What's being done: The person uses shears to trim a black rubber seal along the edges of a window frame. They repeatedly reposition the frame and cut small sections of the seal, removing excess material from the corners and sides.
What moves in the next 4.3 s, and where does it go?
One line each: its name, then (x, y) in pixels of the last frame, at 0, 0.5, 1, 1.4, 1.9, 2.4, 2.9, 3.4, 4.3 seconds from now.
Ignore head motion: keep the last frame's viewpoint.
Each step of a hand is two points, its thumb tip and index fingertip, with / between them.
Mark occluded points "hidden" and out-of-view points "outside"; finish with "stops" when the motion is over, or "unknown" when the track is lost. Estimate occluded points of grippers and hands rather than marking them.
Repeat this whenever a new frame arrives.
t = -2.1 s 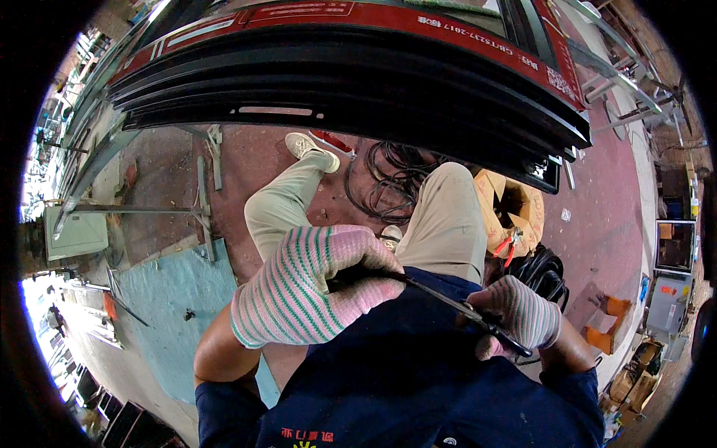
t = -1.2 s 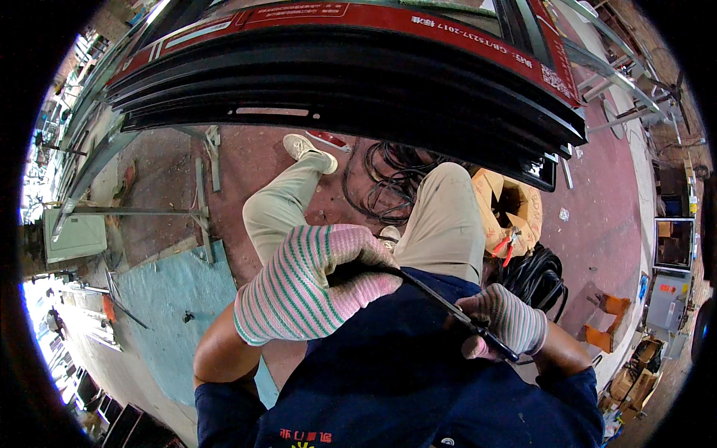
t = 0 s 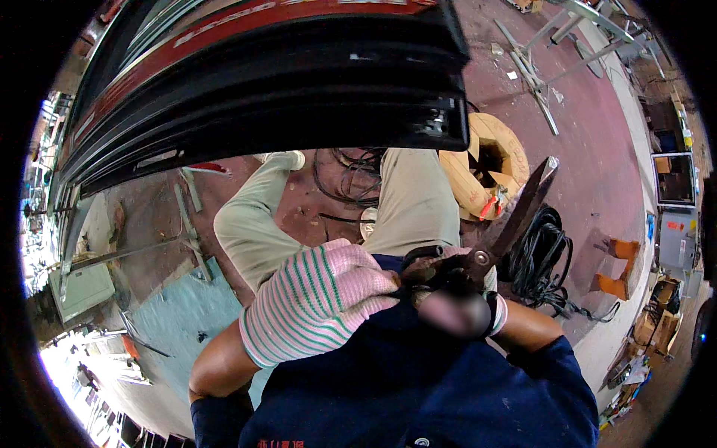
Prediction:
large metal shears: (482, 258) (526, 192) (535, 232) (592, 188) (617, 153) (571, 102) (577, 100) (551, 113) (577, 111)
black rubber seal strip: (394, 292) (407, 278) (412, 256) (317, 200) (292, 78) (321, 69) (343, 63) (350, 69) (330, 67)
black window frame with red tape: (247, 34) (247, 34) (247, 34) (247, 34) (247, 34) (247, 34) (247, 34) (247, 34) outside
left hand: (388, 306)/(388, 284) (418, 287)/(419, 266) (441, 273)/(436, 250) (333, 222)/(310, 183) (342, 65)/(289, 66) (354, 66)/(273, 60) (345, 69)/(292, 15) (341, 80)/(306, 17) (340, 75)/(295, 16)
right hand: (428, 290)/(407, 283) (491, 207)/(474, 208) (455, 268)/(445, 246) (482, 201)/(474, 187) (532, 148)/(527, 132) (468, 102)/(474, 89) (429, 81)/(487, 74) (407, 100)/(460, 87) (470, 86)/(485, 110)

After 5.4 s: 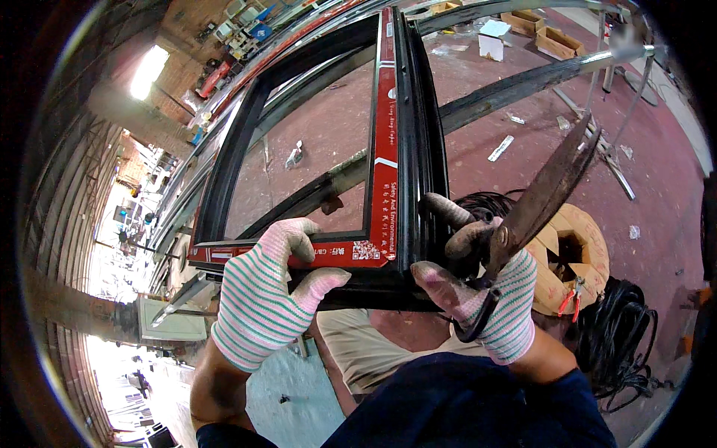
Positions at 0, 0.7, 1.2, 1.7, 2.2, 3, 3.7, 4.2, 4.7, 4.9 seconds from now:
large metal shears: (506, 237) (534, 261) (522, 285) (520, 272) (494, 265) (581, 245) (538, 274) (491, 324) (523, 316) (599, 218)
black rubber seal strip: (342, 269) (350, 258) (423, 219) (422, 209) (418, 214) (418, 214) (418, 214) (406, 239) (408, 270) (382, 262)
black window frame with red tape: (311, 151) (310, 152) (309, 147) (311, 144) (322, 138) (341, 141) (355, 143) stops
left hand: (345, 276)/(305, 250) (350, 272)/(308, 247) (358, 264)/(316, 240) (310, 259)/(284, 217) (264, 263)/(241, 231) (325, 292)/(281, 241) (363, 332)/(352, 316) (423, 348)/(425, 323) (312, 353)/(302, 330) (275, 334)/(264, 314)
right hand: (418, 274)/(456, 250) (430, 278)/(463, 270) (423, 272)/(446, 268) (434, 273)/(445, 261) (430, 265)/(451, 256) (526, 239)/(528, 249) (488, 276)/(492, 271) (422, 342)/(425, 319) (460, 320)/(469, 289) (525, 230)/(539, 199)

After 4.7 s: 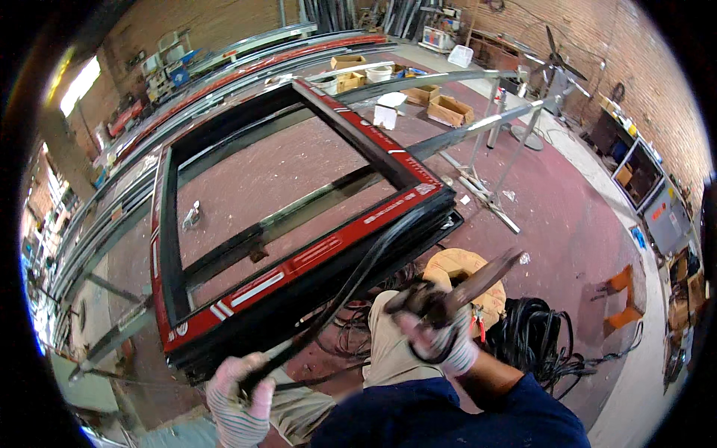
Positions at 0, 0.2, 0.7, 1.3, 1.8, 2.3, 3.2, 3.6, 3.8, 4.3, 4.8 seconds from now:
large metal shears: (450, 302) (490, 216) (446, 172) (425, 187) (420, 190) (387, 200) (337, 206) (340, 184) (482, 182) (331, 363) (332, 366)
black rubber seal strip: (319, 319) (295, 312) (350, 256) (288, 299) (285, 289) (284, 288) (269, 274) (256, 277) (285, 281) (244, 367) (260, 396)
black window frame with red tape: (280, 196) (280, 196) (274, 185) (276, 194) (282, 193) (279, 188) (267, 184) (263, 188) (279, 190) (279, 186) (287, 181)
left hand: (266, 382)/(252, 360) (236, 356)/(224, 334) (254, 330)/(240, 311) (234, 324)/(227, 308) (231, 321)/(225, 306) (227, 316)/(222, 301) (218, 309)/(215, 292) (228, 309)/(222, 292) (270, 298)/(264, 279) (293, 275)/(276, 273) (390, 216)/(367, 196)
right hand: (401, 318)/(400, 295) (439, 237)/(446, 214) (426, 210)/(417, 174) (418, 208)/(413, 181) (429, 181)/(416, 180) (408, 214)/(393, 185) (378, 227)/(361, 202) (371, 216)/(356, 187) (434, 229)/(431, 220) (307, 380)/(305, 370) (305, 395)/(301, 379)

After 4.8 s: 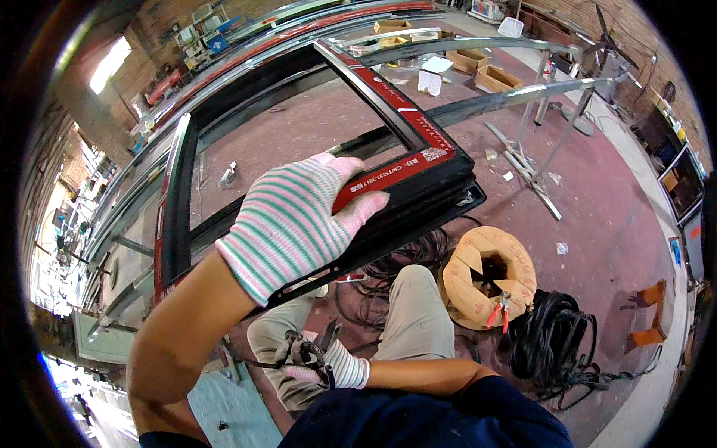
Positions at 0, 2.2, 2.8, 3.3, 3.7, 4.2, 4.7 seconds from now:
large metal shears: (315, 349) (322, 368) (371, 319) (315, 347) (293, 347) (276, 367) (286, 361)
black rubber seal strip: (263, 363) (282, 329) (298, 324) (256, 331) (239, 342) (221, 361) (227, 362)
black window frame with red tape: (291, 151) (256, 160) (248, 161) (290, 153) (297, 139) (311, 129) (328, 121)
left hand: (367, 200)/(347, 174) (272, 253)/(266, 214) (281, 248)/(265, 218) (250, 262)/(245, 224) (252, 261)/(243, 228) (399, 202)/(438, 151) (407, 204)/(445, 157)
right hand: (283, 376)/(282, 359) (282, 386)/(285, 378) (329, 321)/(329, 320) (294, 366)/(287, 340) (281, 353)/(273, 350) (256, 375)/(248, 362) (263, 373)/(262, 358)

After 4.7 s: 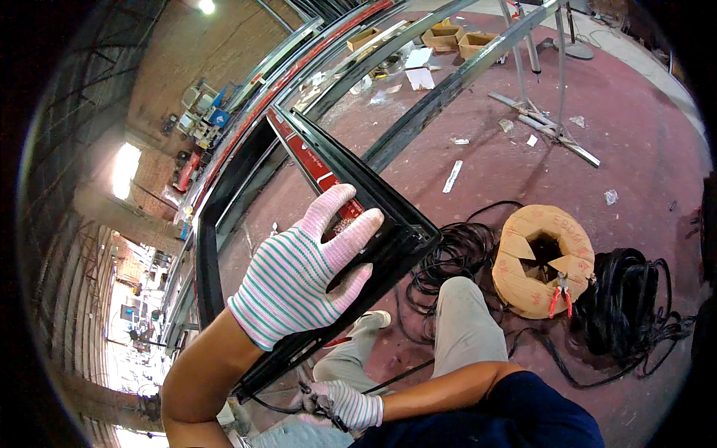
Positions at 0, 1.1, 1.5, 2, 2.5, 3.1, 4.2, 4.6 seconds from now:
large metal shears: (322, 404) (325, 397) (328, 401) (347, 388) (401, 358) (503, 314) (447, 339) (421, 350)
black rubber seal strip: (274, 409) (275, 400) (280, 404) (293, 387) (309, 382) (311, 357) stops
black window frame with red tape: (269, 218) (267, 206) (265, 212) (263, 216) (273, 229) (248, 268) stops
left hand: (357, 272)/(375, 214) (367, 223)/(373, 205) (370, 220)/(379, 204) (298, 296)/(303, 255) (263, 368)/(241, 333) (239, 392)/(217, 371) (236, 394)/(227, 392) (231, 399)/(221, 397)
right hand: (302, 416)/(300, 404) (303, 405)/(304, 400) (303, 410)/(305, 402) (318, 399)/(320, 392) (366, 367)/(363, 362) (445, 316)/(452, 285) (419, 326)/(407, 313) (391, 338)/(397, 323)

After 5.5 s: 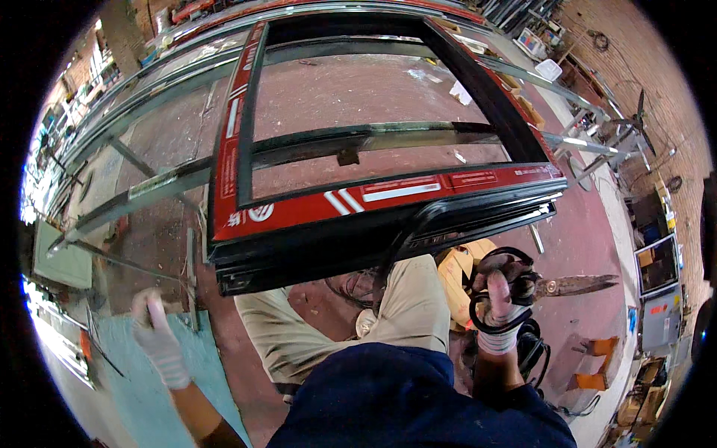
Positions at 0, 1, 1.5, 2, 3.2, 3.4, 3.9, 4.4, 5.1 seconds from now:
large metal shears: (540, 288) (549, 190) (445, 175) (437, 172) (374, 172) (375, 165) (348, 175) (345, 171) (333, 173)
black rubber seal strip: (398, 244) (313, 247) (317, 225) (322, 223) (342, 221) (348, 217) (330, 222) (337, 222) (264, 239)
black window frame with red tape: (364, 118) (375, 112) (372, 112) (367, 109) (367, 109) (377, 104) (363, 108) (370, 108) (357, 110)
left hand: (166, 303)/(161, 295) (278, 276)/(273, 253) (277, 233)/(273, 205) (286, 234)/(283, 211) (303, 233)/(304, 194) (303, 230)/(308, 187) (304, 232)/(298, 192) (311, 233)/(298, 190) (225, 250)/(209, 195)
right hand: (491, 275)/(499, 261) (509, 204)/(525, 162) (449, 206)/(463, 165) (444, 206)/(455, 164) (402, 208)/(406, 167) (397, 209)/(399, 164) (377, 204)/(382, 159) (370, 211)/(377, 162) (363, 219)/(378, 161)

